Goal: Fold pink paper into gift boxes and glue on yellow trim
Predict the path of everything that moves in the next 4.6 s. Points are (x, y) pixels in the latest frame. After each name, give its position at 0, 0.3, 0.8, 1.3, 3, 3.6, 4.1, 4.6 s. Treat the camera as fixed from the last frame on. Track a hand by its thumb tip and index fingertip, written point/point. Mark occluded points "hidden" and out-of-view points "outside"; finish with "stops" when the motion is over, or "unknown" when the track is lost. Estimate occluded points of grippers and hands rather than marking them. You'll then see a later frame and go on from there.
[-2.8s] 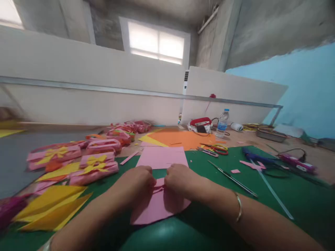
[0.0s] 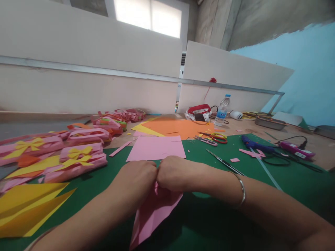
folded pink paper box: (156, 208) (158, 201) (142, 187) (158, 140) (141, 136) (136, 138) (153, 144) (150, 145)
left hand: (157, 187)/(156, 186) (146, 173)/(146, 177) (148, 150)/(150, 152) (169, 164)/(169, 155) (140, 148)/(139, 139) (147, 155)/(145, 148) (157, 164)/(160, 153) (152, 166)/(158, 154)
right hand: (163, 192)/(167, 191) (169, 180)/(169, 179) (164, 166)/(165, 170) (162, 151)/(157, 150) (154, 155)/(150, 149) (158, 149)/(154, 143) (155, 156)/(163, 153) (158, 153)/(155, 136)

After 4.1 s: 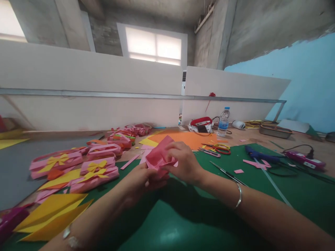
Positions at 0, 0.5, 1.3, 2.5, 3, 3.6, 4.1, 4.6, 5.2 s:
folded pink paper box: (160, 156) (157, 158) (153, 155) (158, 161) (161, 160) (161, 165) (164, 159) (165, 158) (165, 153)
right hand: (161, 168)/(168, 165) (164, 165)/(161, 149) (160, 164)/(157, 169) (163, 162)/(165, 169) (162, 169)/(165, 175) (162, 165)/(164, 166) (164, 172)/(167, 171) (172, 166)/(160, 156) (167, 167)/(167, 160)

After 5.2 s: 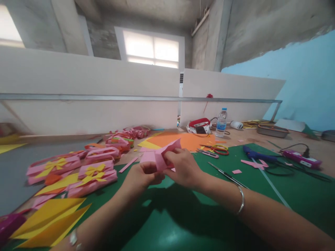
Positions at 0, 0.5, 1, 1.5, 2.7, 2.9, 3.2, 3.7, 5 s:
left hand: (168, 173)/(165, 170) (163, 171)/(166, 167) (158, 166)/(160, 165) (152, 165)/(154, 170) (149, 167)/(150, 172) (152, 165)/(150, 171) (151, 163)/(148, 171) (148, 164)/(149, 169) (159, 164)/(160, 160)
right hand: (165, 169)/(164, 162) (166, 167)/(165, 163) (161, 165)/(162, 165) (160, 165)/(159, 153) (160, 169)/(159, 163) (160, 168)/(159, 164) (159, 165)/(155, 164) (163, 169)/(157, 163) (164, 159)/(162, 162)

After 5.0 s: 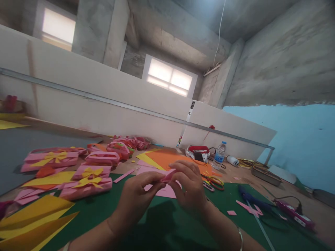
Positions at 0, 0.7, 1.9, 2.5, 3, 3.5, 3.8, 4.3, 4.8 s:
folded pink paper box: (169, 176) (167, 180) (169, 180) (169, 187) (163, 164) (165, 165) (163, 166) (164, 172) (164, 182)
left hand: (165, 183)/(167, 178) (166, 183)/(168, 182) (167, 179)/(167, 181) (169, 184)/(169, 186) (156, 173)/(154, 174) (165, 179)/(161, 175) (163, 181)/(158, 181) (165, 179)/(160, 186) unknown
right hand: (172, 179)/(170, 181) (170, 177)/(168, 182) (171, 177)/(169, 172) (170, 177)/(172, 185) (177, 168)/(181, 156) (170, 181)/(175, 178) (170, 181)/(177, 173) (167, 186)/(167, 182) (167, 187)/(166, 188)

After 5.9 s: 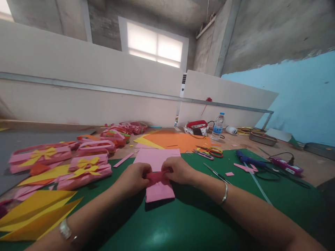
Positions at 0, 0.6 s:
left hand: (152, 182)/(149, 182) (145, 166)/(149, 156)
right hand: (167, 176)/(163, 176) (171, 173)/(160, 167)

